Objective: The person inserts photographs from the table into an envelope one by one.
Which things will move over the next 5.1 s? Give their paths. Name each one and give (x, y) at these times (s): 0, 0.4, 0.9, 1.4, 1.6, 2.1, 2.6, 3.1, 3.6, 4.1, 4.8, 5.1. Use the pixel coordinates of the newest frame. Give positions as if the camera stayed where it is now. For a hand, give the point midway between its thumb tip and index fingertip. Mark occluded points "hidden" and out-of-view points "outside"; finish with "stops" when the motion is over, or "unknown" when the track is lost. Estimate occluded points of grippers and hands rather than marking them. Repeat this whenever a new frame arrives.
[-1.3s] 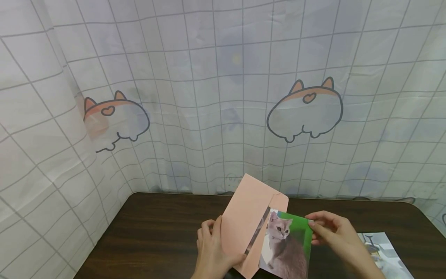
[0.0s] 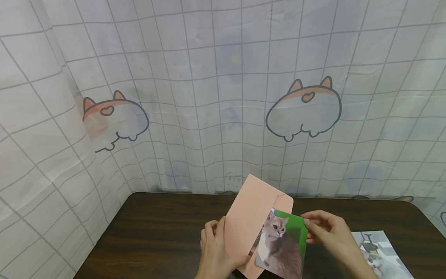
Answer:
cat photo with green background: (282, 244) (280, 241) (278, 239) (277, 236) (276, 235) (276, 234) (275, 234) stops
right hand: (299, 217) (298, 215) (298, 213) (297, 212) (297, 212) (294, 211) (292, 212) (292, 214) (287, 215) (280, 220) stops

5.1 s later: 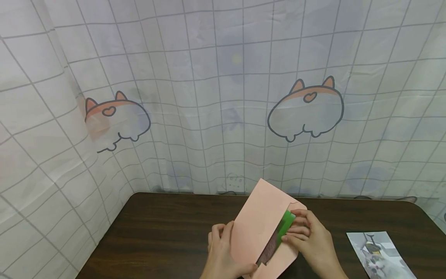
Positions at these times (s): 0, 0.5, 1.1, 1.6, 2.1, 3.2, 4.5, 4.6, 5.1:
right hand: (283, 221) (285, 220) (285, 221) (284, 221) (285, 222) (282, 221) (294, 211) (298, 209) (308, 204)

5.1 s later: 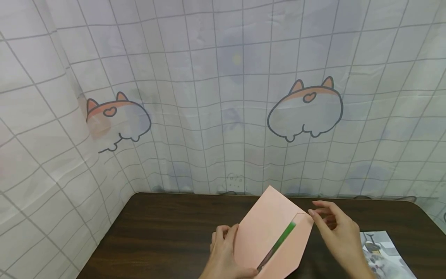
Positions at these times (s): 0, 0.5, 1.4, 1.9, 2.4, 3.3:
right hand: (307, 204) (313, 204) (329, 209) (336, 209) (345, 209) (362, 215)

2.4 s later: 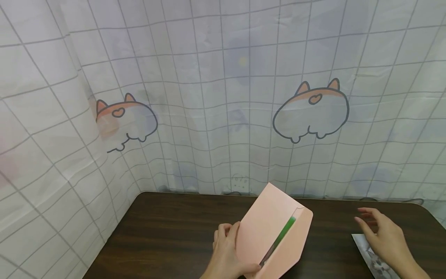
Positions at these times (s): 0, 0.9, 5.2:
right hand: (351, 211) (368, 217) (380, 229)

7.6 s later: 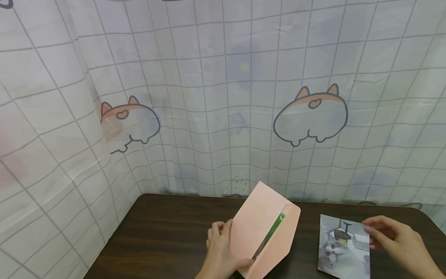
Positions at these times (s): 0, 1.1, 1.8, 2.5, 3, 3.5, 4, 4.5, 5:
cat photo with green background: (270, 235) (268, 232) (270, 232) (274, 229) (284, 217) (286, 214) (288, 212) hidden hidden
grey-and-white pet photo: (344, 249) (329, 246) (312, 250) (302, 252) (298, 252) (293, 250) (291, 248) (289, 245) (289, 243)
right hand: (357, 222) (344, 220) (325, 222) (314, 225) (312, 225) (310, 222) (309, 221) (311, 219) (309, 217)

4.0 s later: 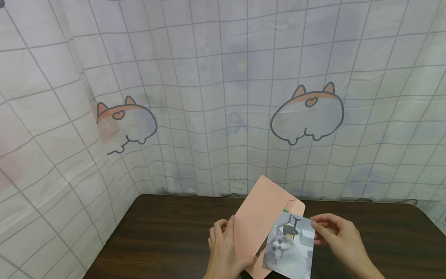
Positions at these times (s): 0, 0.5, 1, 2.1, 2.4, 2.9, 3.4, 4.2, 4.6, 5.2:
grey-and-white pet photo: (289, 246) (288, 243) (287, 241) (285, 239) (283, 238) (280, 237) (279, 237) (277, 236) (279, 236) (281, 235)
right hand: (307, 219) (309, 216) (307, 215) (303, 216) (303, 215) (297, 216) (295, 215) (292, 214) (293, 212) (294, 208)

